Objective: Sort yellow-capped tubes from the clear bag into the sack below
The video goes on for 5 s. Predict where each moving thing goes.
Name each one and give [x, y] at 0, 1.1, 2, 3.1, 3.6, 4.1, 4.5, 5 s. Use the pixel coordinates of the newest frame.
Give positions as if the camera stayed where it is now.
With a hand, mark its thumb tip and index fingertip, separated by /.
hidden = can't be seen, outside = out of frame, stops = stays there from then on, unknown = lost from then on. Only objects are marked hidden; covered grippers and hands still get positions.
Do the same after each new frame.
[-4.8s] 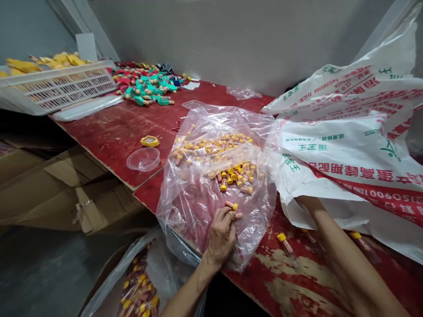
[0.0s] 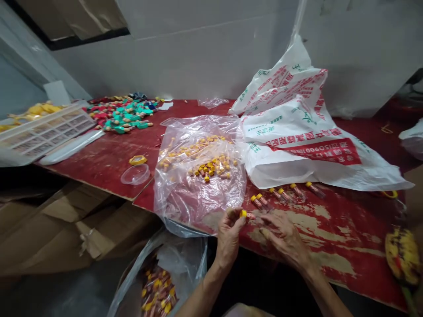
yellow-capped tube: [247, 215] [262, 231] hidden hidden hidden hidden hidden hidden
yellow-capped tube: [262, 199] [262, 199] [262, 199] [262, 199] [262, 199] [262, 199] [260, 195] [283, 218]
left hand: [246, 216]/[243, 212] [261, 234]/[265, 224] [234, 209]/[237, 211] [249, 215]/[248, 209] [252, 217]/[249, 208] [251, 216]/[248, 203] [251, 217]/[253, 208] [250, 216]/[248, 205]
right hand: [265, 229]/[258, 218] [263, 235]/[260, 232] [287, 227]/[291, 234] [259, 205]/[257, 201] [295, 222]/[299, 231] [279, 215]/[278, 222] [263, 200]/[261, 196] [286, 212]/[289, 220]

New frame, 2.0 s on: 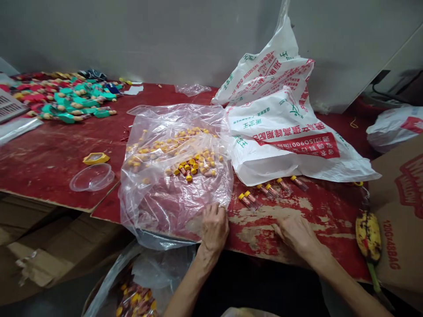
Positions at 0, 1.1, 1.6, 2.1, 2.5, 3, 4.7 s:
yellow-capped tube: [251, 197] [251, 197] [251, 197] [251, 197] [248, 192] [271, 214] hidden
left hand: [222, 212]/[226, 213] [239, 216]/[238, 210] [242, 219]/[239, 209] [241, 217]/[237, 204] [241, 219]/[243, 209] [240, 217]/[237, 206] unknown
right hand: [277, 224]/[281, 231] [249, 205]/[246, 201] [285, 219]/[288, 227] [269, 213]/[268, 220] [253, 199]/[251, 195] [275, 210]/[278, 217] unknown

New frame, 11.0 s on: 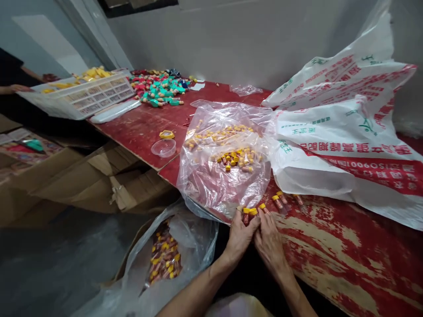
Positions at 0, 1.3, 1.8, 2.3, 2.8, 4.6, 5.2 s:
yellow-capped tube: [264, 210] [256, 214] [253, 217] [248, 221] [249, 238] hidden hidden
left hand: [263, 216]/[252, 207] [182, 219]/[179, 214] [277, 216]/[268, 211] [269, 215]/[258, 205] [262, 226]/[262, 222] [195, 209]/[192, 203] [278, 167]/[282, 170]
right hand: [258, 223]/[257, 208] [264, 220]/[264, 211] [288, 205]/[290, 201] [292, 216]/[292, 206] [290, 206]/[292, 202] [195, 259]/[194, 261] [290, 210]/[286, 200]

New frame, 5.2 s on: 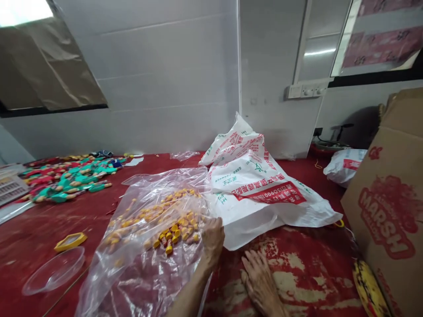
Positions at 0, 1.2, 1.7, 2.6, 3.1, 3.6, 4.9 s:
yellow-capped tube: hidden hidden hidden hidden [162, 260] [227, 299] [231, 298]

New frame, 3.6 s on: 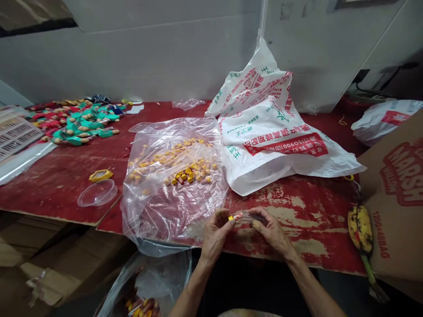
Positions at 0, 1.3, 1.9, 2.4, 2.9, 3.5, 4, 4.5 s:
yellow-capped tube: hidden hidden hidden hidden [201, 198] [218, 207] [237, 218] [244, 224]
left hand: [235, 220]/[232, 215] [226, 218]/[229, 205] [209, 184]/[211, 185] [198, 193]/[201, 196] [184, 201]/[191, 191] [204, 196]/[207, 197] [233, 221]/[230, 213] [240, 222]/[240, 217]
right hand: [251, 221]/[248, 214] [242, 218]/[239, 214] [272, 178]/[270, 177] unknown

